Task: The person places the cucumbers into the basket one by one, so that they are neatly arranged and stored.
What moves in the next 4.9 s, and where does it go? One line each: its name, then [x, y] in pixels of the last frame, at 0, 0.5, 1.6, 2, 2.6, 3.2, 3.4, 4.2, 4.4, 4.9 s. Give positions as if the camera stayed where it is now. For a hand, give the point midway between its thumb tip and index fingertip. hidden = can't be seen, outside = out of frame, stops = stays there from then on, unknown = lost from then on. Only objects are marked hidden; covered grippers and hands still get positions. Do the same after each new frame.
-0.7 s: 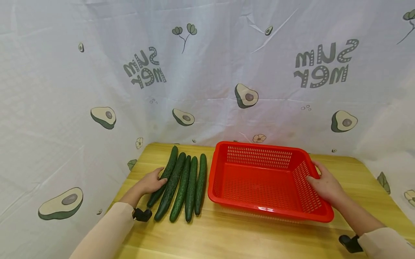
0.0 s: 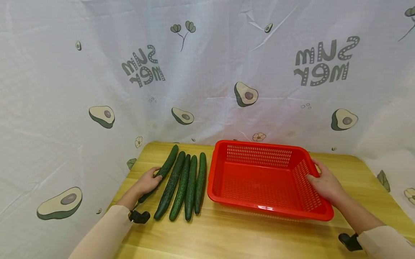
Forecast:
red plastic basket: [265, 180] [264, 183] [263, 186] stops
curved green cucumber with stem: [160, 176] [158, 172] [185, 155] [203, 158] [222, 158] [240, 162] [242, 165] [248, 165] stops
left hand: [168, 172] [166, 171] [186, 163] [198, 164] [218, 161] [236, 163] [238, 165] [248, 163] stops
right hand: [321, 167] [318, 169] [316, 171] [317, 174] stops

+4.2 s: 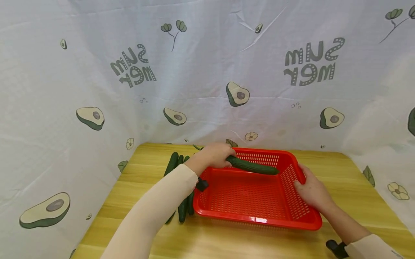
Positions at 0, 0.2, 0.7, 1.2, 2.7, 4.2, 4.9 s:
thick dark green cucumber: [171, 163] [171, 163] [171, 163] [171, 163] [171, 163] [160, 188] [158, 179]
left hand: [241, 163] [244, 163] [243, 165] [241, 164] [177, 166] [171, 180] [167, 171]

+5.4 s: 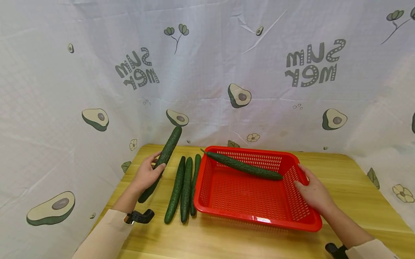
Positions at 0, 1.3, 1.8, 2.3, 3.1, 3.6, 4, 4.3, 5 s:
thick dark green cucumber: [161, 163] [208, 164] [228, 170] [242, 173] [244, 172] [244, 174] stops
left hand: [169, 159] [215, 167] [230, 173] [241, 175] [252, 175] [253, 176] [253, 177] [254, 176] [225, 147]

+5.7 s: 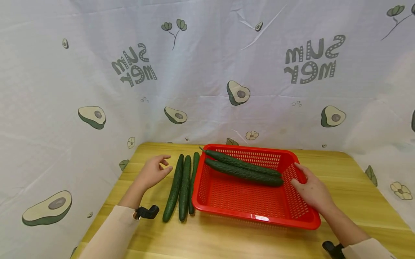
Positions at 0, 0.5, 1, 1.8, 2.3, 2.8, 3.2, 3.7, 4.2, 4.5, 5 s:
tapered green cucumber: [175, 188] [175, 188] [176, 187] [171, 183] [168, 178] [168, 169] [176, 166] [199, 168] [225, 169] [233, 171] [243, 172]
left hand: [179, 163] [181, 185] [182, 187] [177, 183] [176, 178] [176, 170] [185, 169] [206, 172] [226, 175] [234, 176] [244, 175]

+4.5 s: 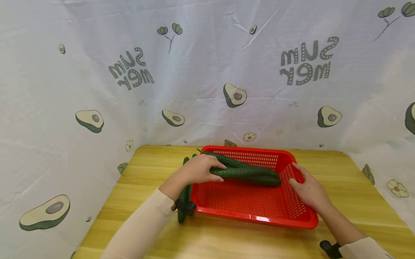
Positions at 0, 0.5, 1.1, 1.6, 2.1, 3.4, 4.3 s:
tapered green cucumber: [230, 173] [240, 174] [244, 181] [244, 184] [246, 194] [248, 195] [247, 189]
left hand: [232, 177] [242, 176] [251, 184] [247, 186] [245, 185] [264, 199] [260, 192]

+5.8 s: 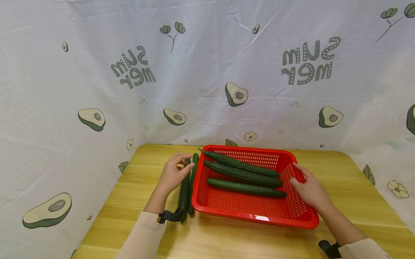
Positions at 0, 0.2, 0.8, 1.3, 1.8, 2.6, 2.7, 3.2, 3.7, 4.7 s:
straight green cucumber: [184, 189] [184, 189] [182, 189] [180, 188] [175, 184] [176, 177] [178, 176] [208, 173] [241, 173] [255, 179]
left hand: [201, 162] [196, 169] [192, 179] [191, 184] [183, 179] [188, 168] [190, 168] [226, 173] [261, 181] [274, 188]

